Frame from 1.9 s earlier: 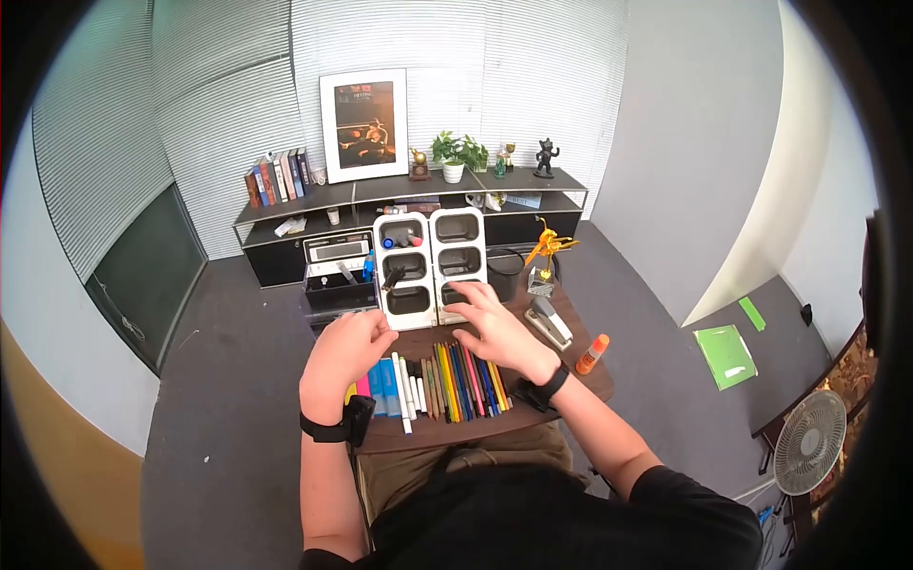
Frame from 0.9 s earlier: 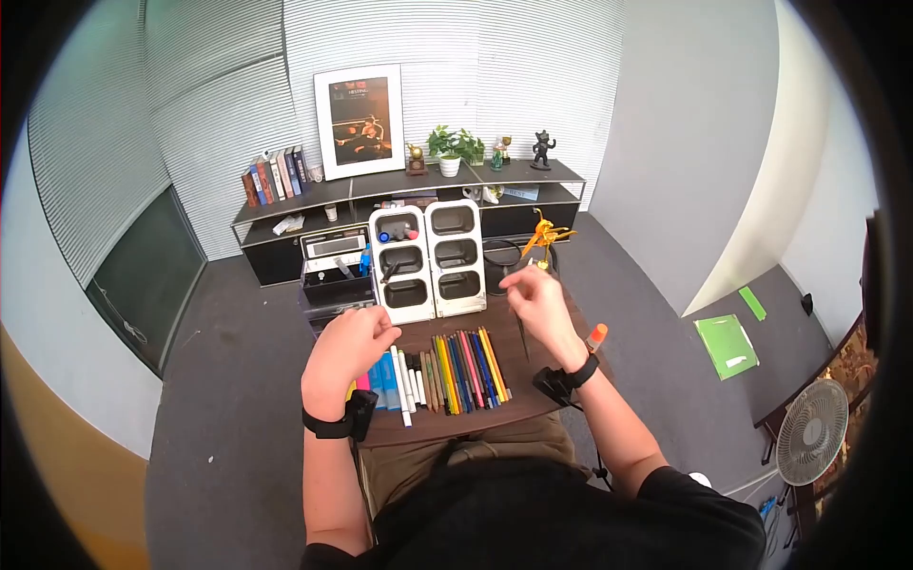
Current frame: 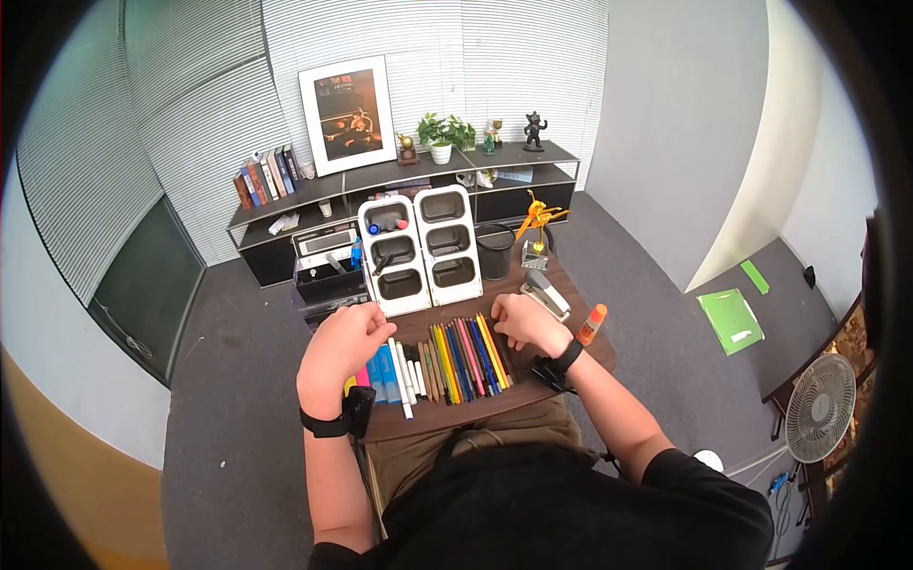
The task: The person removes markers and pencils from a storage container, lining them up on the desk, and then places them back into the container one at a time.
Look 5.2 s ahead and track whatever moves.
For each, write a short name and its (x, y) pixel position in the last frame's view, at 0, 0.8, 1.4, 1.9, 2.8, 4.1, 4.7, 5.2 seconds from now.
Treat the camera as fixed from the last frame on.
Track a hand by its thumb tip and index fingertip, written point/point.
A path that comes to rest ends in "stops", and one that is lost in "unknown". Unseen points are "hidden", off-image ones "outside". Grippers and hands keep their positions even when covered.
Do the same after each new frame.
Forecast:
dark pencil with silver end: (384, 261) (384, 261) (384, 261) (388, 257) (511, 335) (511, 356) (466, 375) (466, 375)
black pencil with white end: (378, 268) (378, 268) (378, 268) (378, 268) (378, 268) (378, 268) (379, 263) (516, 279)
right hand: (500, 328)/(498, 319) (497, 326)/(499, 321) (424, 311)/(404, 288) (415, 281)/(398, 250) (506, 304)/(497, 291) (501, 324)/(499, 314) (407, 300)/(381, 276) (499, 258)/(494, 251)

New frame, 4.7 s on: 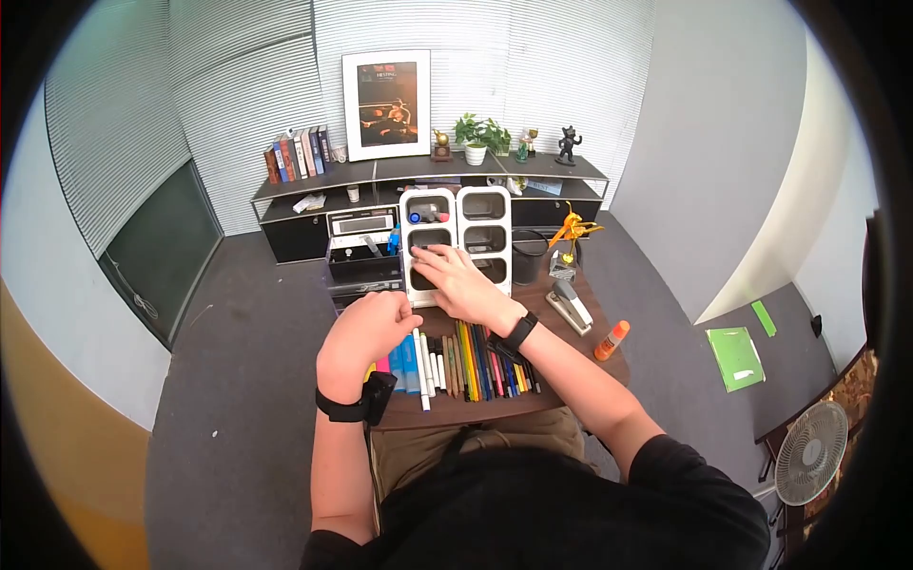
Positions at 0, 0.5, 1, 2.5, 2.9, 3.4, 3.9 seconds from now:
dark pencil with silver end: (541, 379) (541, 379) (541, 379) (527, 361) stops
black pencil with white end: (417, 252) (550, 285) (537, 347) (528, 354) stops
left hand: (417, 321)/(400, 322) (414, 320)/(397, 321) (400, 318)/(384, 320) (369, 357)/(350, 359) stops
right hand: (440, 292)/(418, 264) (537, 262)/(533, 255) (529, 326)/(527, 318) (510, 344)/(523, 333) (520, 336)/(529, 342) stops

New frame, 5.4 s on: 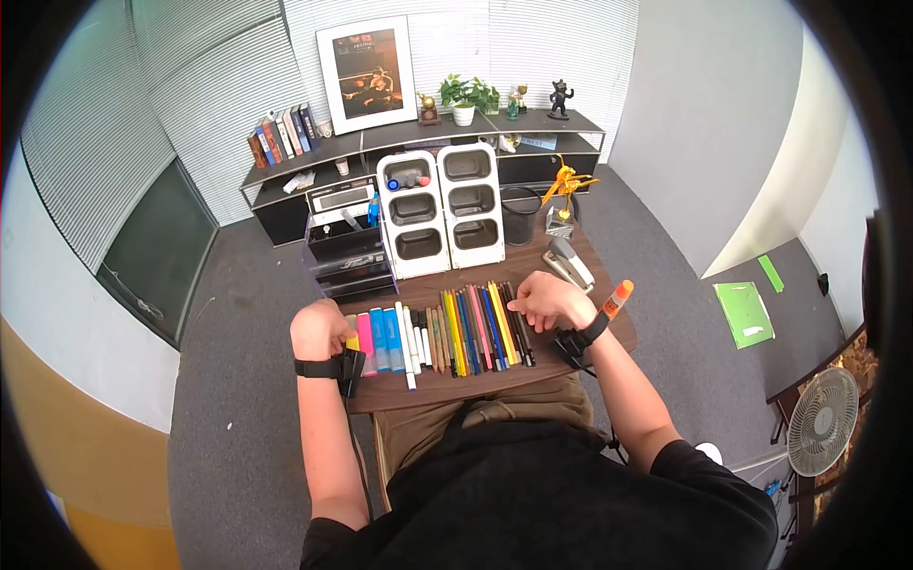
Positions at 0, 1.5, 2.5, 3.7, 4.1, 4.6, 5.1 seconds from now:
red and white marker: (422, 181) (461, 189) (523, 324) stops
black marker: (409, 181) (409, 181) (409, 181) (409, 181) (407, 181) (493, 188) (542, 320)
left hand: (352, 335)/(338, 342) (355, 315)/(330, 328) (391, 235)/(372, 249) (378, 236)/(357, 266) (373, 236)/(353, 266) (376, 237)/(354, 267) (385, 239)/(359, 269)
right hand: (510, 304)/(525, 316) (483, 166)/(481, 152) (516, 296)/(510, 276) (438, 207)/(415, 185) (429, 209)/(406, 192) (490, 178)/(494, 168) (529, 291)/(535, 274)

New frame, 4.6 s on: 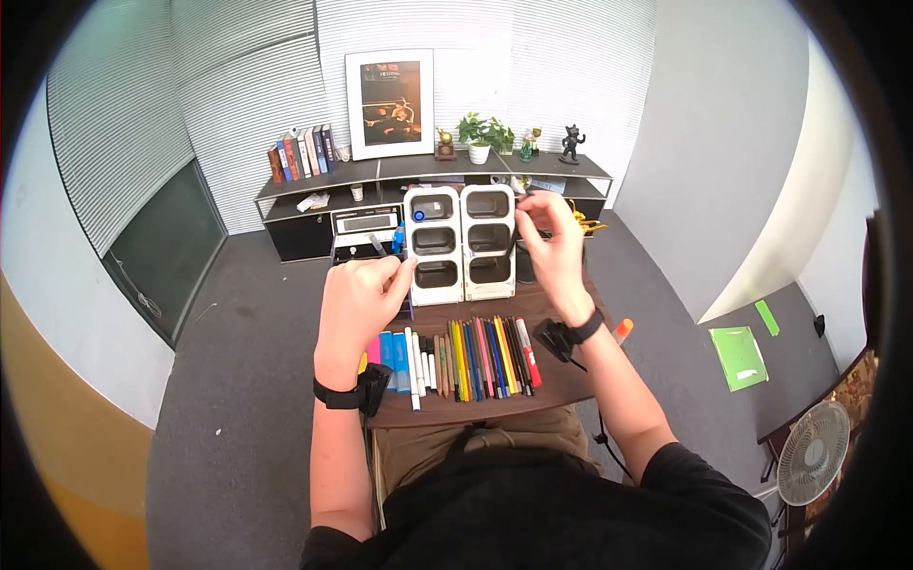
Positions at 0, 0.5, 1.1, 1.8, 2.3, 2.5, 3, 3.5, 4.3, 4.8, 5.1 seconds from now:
blue marker: (419, 215) (419, 215) (419, 215) (419, 215) (419, 215) (419, 215) (447, 200) (548, 314) (545, 352) stops
black marker: (516, 228) (548, 353) (546, 360) (554, 354) stops
left hand: (411, 262)/(387, 288) (418, 265)/(391, 290) (415, 265)/(389, 289) (413, 264)/(386, 288) (419, 278)/(399, 297) (423, 280)/(402, 298) (423, 280)/(402, 296) (429, 285)/(407, 301) (427, 285)/(406, 304) (419, 284)/(397, 303) (408, 289)/(396, 294)
right hand: (515, 218)/(519, 210) (537, 325)/(543, 310) (532, 325)/(534, 316) (546, 320)/(547, 322) (505, 299)/(499, 278) (452, 274)/(436, 246) (458, 227)/(445, 196) (539, 290)/(535, 272) (540, 327)/(537, 311) (537, 316)/(537, 303) (523, 305)/(526, 299)

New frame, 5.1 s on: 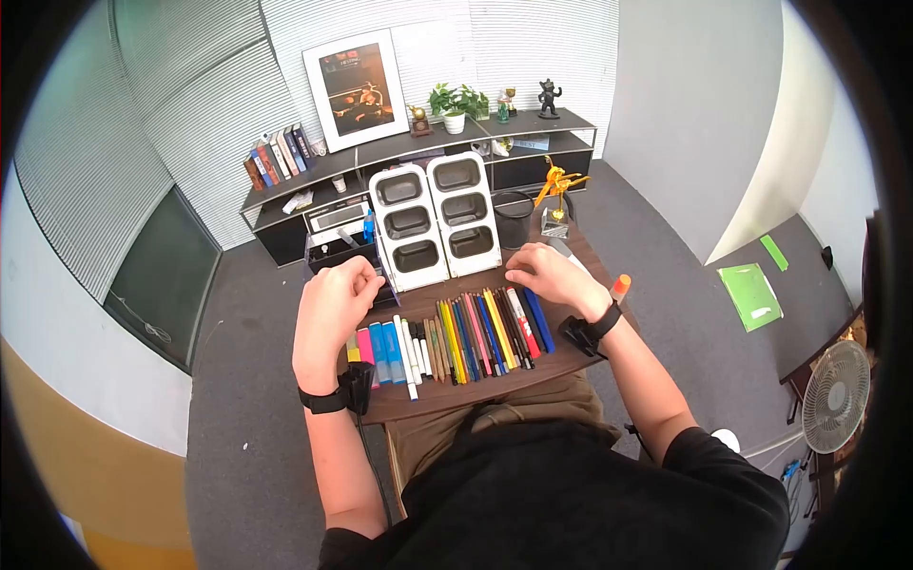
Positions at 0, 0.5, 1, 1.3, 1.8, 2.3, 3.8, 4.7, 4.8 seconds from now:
blue marker: (539, 319) (539, 319) (539, 319) (539, 319) (539, 319) (547, 321) (443, 187) stops
black marker: (552, 321) (552, 321) (552, 321) (552, 321) (552, 321) (552, 321) (552, 321) (550, 312) (527, 282)
left hand: (380, 280)/(370, 287) (387, 273)/(366, 284) (385, 267)/(357, 294) (376, 266)/(359, 292) (365, 285)/(357, 300) (365, 284)/(354, 300) (372, 277)/(360, 296) stops
right hand: (509, 275)/(512, 267) (504, 251)/(525, 275) (534, 240)/(537, 256) (538, 240)/(547, 252) (526, 272)/(530, 269) (531, 289)/(533, 281) (502, 256)/(503, 246) (535, 286)/(532, 273) (523, 259)/(522, 243)

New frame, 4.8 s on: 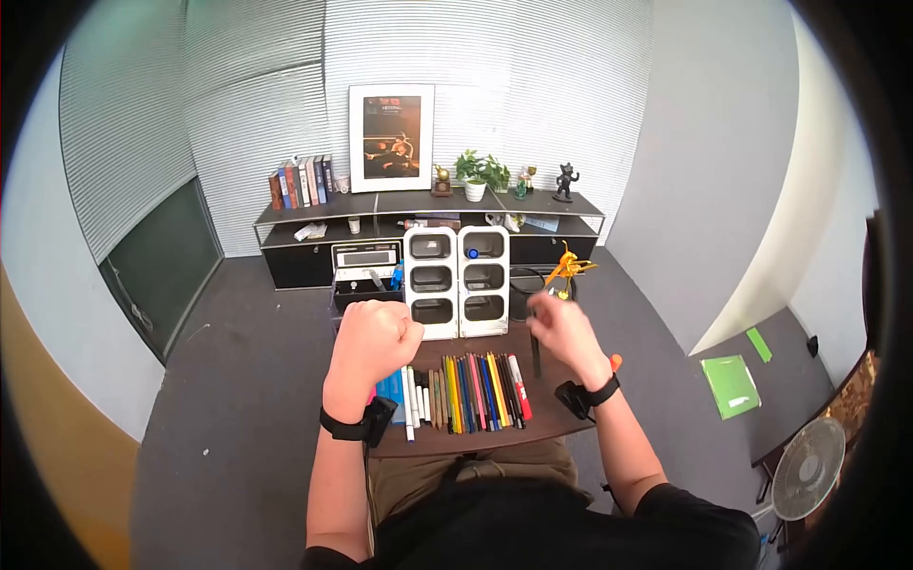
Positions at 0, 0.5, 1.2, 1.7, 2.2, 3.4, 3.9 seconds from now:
red and white marker: (521, 388) (521, 388) (521, 388) (522, 388) (541, 362) (487, 252) (488, 253)
black marker: (535, 349) (491, 253) (483, 252) stops
right hand: (532, 329)/(533, 315) (496, 257)/(501, 247) (496, 273)/(493, 254) (515, 358)/(520, 347) (530, 334)/(533, 322) (500, 267)/(494, 249) (507, 358)/(518, 356)

